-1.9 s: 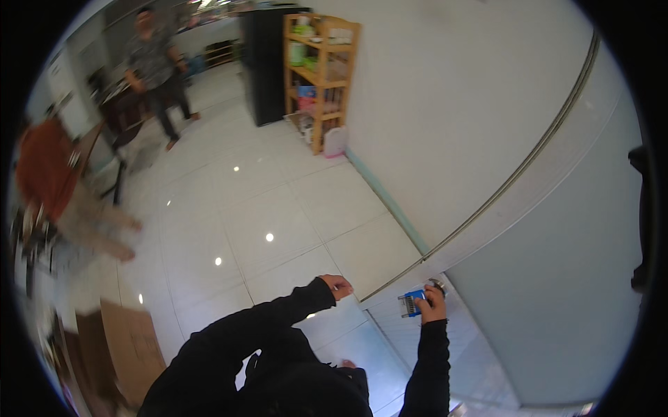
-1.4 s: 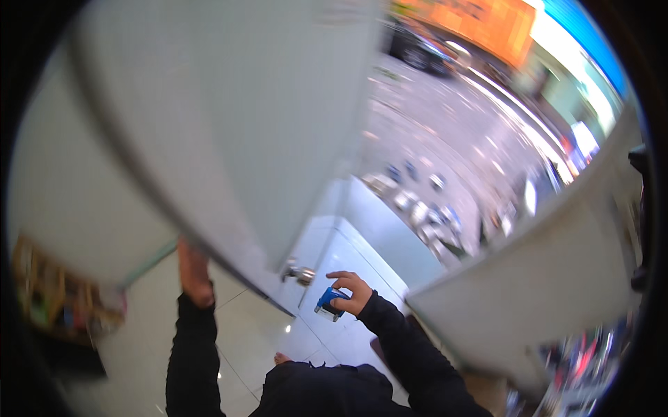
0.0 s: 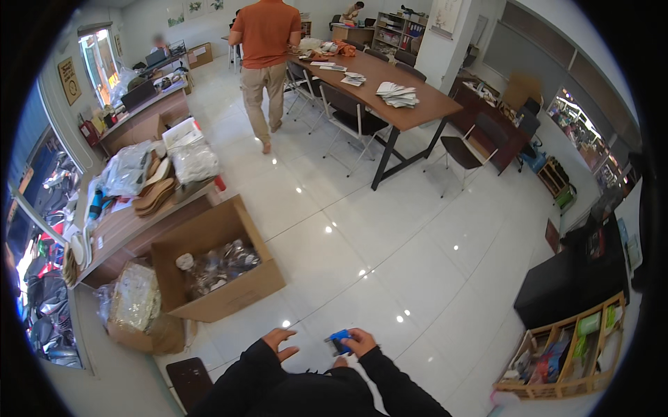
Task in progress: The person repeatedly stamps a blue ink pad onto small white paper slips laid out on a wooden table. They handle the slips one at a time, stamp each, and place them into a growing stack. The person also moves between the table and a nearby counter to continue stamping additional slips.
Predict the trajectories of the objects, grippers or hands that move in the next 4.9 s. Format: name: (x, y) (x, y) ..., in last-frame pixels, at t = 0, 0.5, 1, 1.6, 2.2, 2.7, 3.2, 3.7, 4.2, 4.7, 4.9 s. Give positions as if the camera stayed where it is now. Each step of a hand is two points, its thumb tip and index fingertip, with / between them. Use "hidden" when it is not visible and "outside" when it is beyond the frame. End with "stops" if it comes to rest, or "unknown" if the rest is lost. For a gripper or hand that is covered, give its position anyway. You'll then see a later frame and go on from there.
blue self-inking stamp: (339, 342) (393, 198) (385, 111) (366, 102) (379, 94) (371, 93) (365, 107) (395, 94) (389, 96) (385, 87) (380, 89)
paper slip with beige laces: (354, 77) (354, 77) (354, 77) (363, 82) (369, 77) (372, 78) stops
paper slip with white laces: hidden hidden hidden hidden (358, 86) (358, 86) (374, 94) stops
left hand: (290, 355)/(287, 338) (325, 207)/(321, 202) (328, 98)/(328, 96) (349, 85)/(368, 84) (352, 79)/(371, 77) (357, 91)/(371, 85) (349, 102)/(357, 98) (353, 99)/(357, 97) (355, 96)/(360, 92) (365, 98)/(371, 94) (365, 101)/(371, 98)
right hand: (341, 338)/(341, 333) (394, 193)/(396, 197) (383, 111)/(385, 114) (368, 100)/(368, 105) (377, 93)/(386, 96) (370, 93)/(378, 94) (366, 105)/(371, 108) (394, 91)/(396, 97) (388, 94)/(392, 97) (383, 88)/(389, 87) (381, 91)/(384, 87)

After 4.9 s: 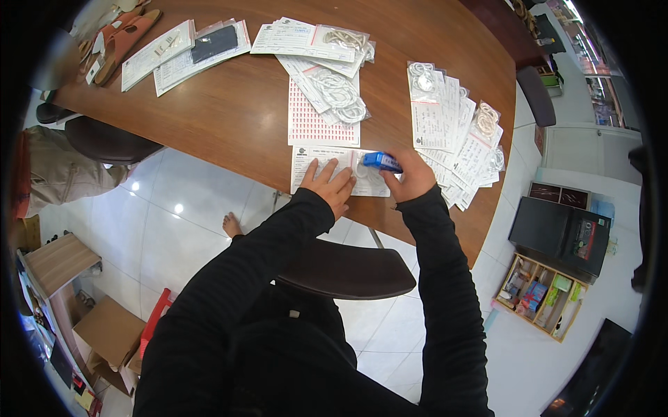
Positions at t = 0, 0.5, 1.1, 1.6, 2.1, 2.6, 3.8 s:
blue self-inking stamp: (381, 163) (389, 159) (357, 169) (348, 168) (346, 169) (426, 205) (415, 224)
paper slip with white laces: (343, 171) (343, 170) (342, 170) (342, 170) (343, 170) (341, 179) (325, 71)
left hand: (343, 206)/(351, 179) (329, 204)/(337, 179) unknown
right hand: (386, 172)/(390, 151) (395, 168)/(398, 147) (363, 177)/(366, 155) (356, 178)/(354, 159) (357, 176)/(357, 160) (431, 210)/(430, 207) (421, 229)/(418, 231)

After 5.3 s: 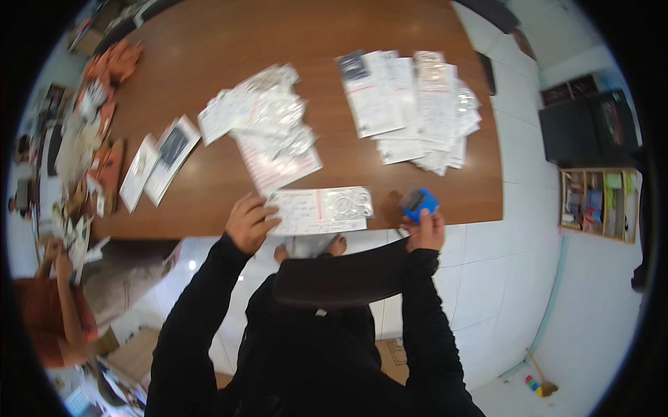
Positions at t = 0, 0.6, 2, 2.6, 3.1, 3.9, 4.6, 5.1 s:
blue self-inking stamp: (420, 204) (334, 191) (319, 189) (314, 193) (417, 189) (416, 196) stops
paper slip with white laces: (318, 211) (306, 213) hidden (300, 213) (320, 217) (272, 109) (259, 99) (259, 99)
paper slip with black laces: (365, 94) (365, 94) (365, 94) (365, 94) (365, 94) (365, 94) (362, 90) (359, 152)
left hand: (268, 223)/(278, 220) (287, 234)/(286, 214) unknown
right hand: (422, 210)/(425, 205) (340, 201)/(341, 179) (326, 198)/(323, 177) (320, 201)/(318, 184) (417, 196)/(424, 188) (423, 198)/(423, 195) (426, 206)/(423, 206) (429, 202)/(426, 203)

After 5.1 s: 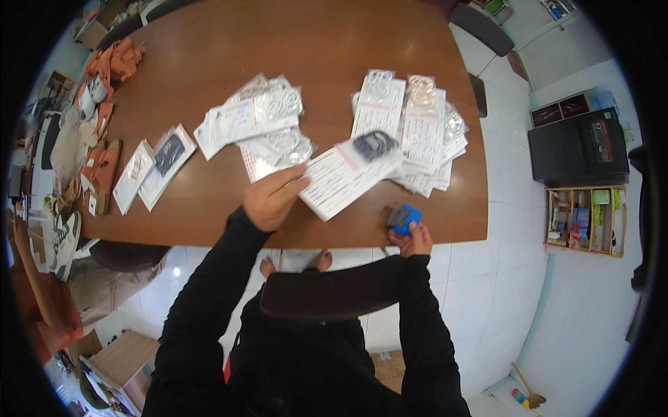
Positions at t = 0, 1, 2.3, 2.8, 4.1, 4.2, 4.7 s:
blue self-inking stamp: (403, 219) (298, 207) (284, 196) (284, 189) (287, 200) (297, 187) (404, 206)
paper slip with black laces: (349, 173) (268, 222) (277, 220) (279, 219) (279, 218) (280, 218) (295, 232)
left hand: (293, 190)/(304, 180) (286, 243)/(288, 225) (287, 259)/(285, 235) (297, 252)/(290, 221) (295, 245)/(295, 219) (290, 241)/(295, 219) (268, 254)/(266, 210)
right hand: (413, 222)/(411, 222) (310, 211)/(304, 195) (289, 204)/(287, 185) (289, 198)/(289, 176) (296, 207)/(291, 192) (306, 197)/(308, 179) (408, 210)/(410, 206)

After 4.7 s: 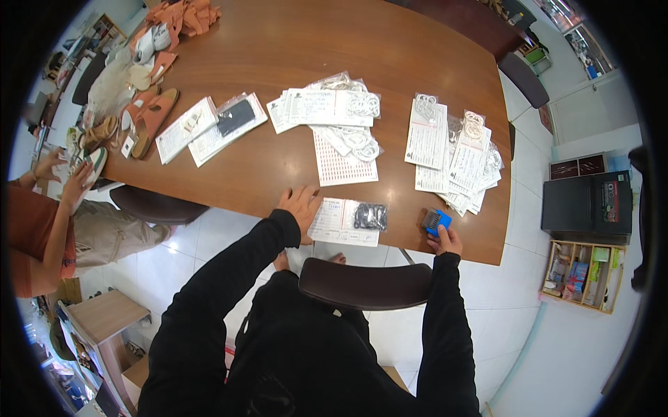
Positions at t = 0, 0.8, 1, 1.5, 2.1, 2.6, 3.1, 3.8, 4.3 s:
blue self-inking stamp: (436, 222) (432, 231) (428, 229) (426, 227) (369, 200) (371, 200) (369, 206) (371, 188) (338, 192)
paper slip with black laces: (345, 221) (337, 105) (325, 106) stops
paper slip with white laces: (426, 130) (426, 130) (426, 130) (423, 122) (330, 214) stops
left hand: (310, 238)/(321, 195) (320, 129)/(329, 84) (407, 161)/(398, 127) (397, 146)/(399, 135) (298, 235)/(306, 221) (306, 231)/(311, 217) (345, 223)/(345, 201) (339, 244)/(344, 223) (335, 244)/(343, 231)
right hand: (440, 226)/(440, 224) (437, 233)/(437, 230) (434, 233)/(434, 230) (431, 230)/(431, 227) (371, 211)/(380, 194) (373, 209)/(376, 193) (374, 215)/(374, 198) (372, 199)/(378, 181) (341, 200)/(342, 184)

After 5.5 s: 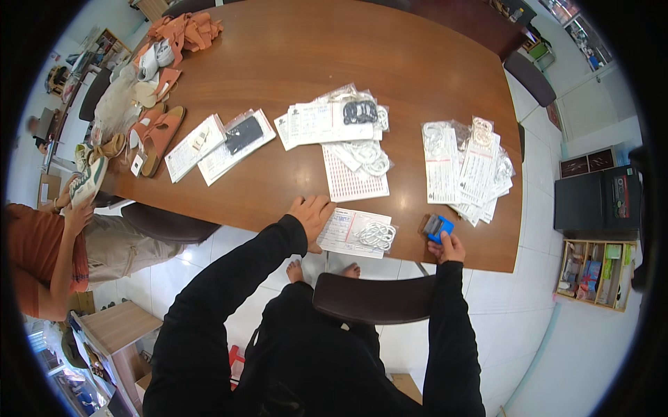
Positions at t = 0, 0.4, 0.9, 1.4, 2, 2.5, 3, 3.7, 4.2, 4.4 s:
blue self-inking stamp: (438, 228) (438, 232) (434, 234) (432, 236) (431, 231) (360, 201) (361, 195) (347, 181) (327, 188) (329, 188)
paper slip with white laces: (353, 231) (344, 120) (342, 111) stops
paper slip with white laces: (441, 162) (441, 162) (441, 162) (435, 157) (393, 210) (320, 212) (321, 210) stops
left hand: (319, 247)/(330, 198) (312, 148)/(311, 96) (377, 161)/(382, 125) (440, 209)/(435, 163) (342, 215)/(365, 210) (321, 234)/(332, 217) (324, 239)/(329, 220) (328, 236)/(332, 215) stops
right hand: (443, 231)/(441, 231) (443, 235)/(441, 235) (440, 239)/(438, 236) (437, 239)/(435, 236) (436, 235)/(434, 233) (366, 212)/(368, 193) (368, 202)/(370, 185) (352, 189)/(355, 169) (333, 196)/(333, 179) (335, 196)/(333, 180)

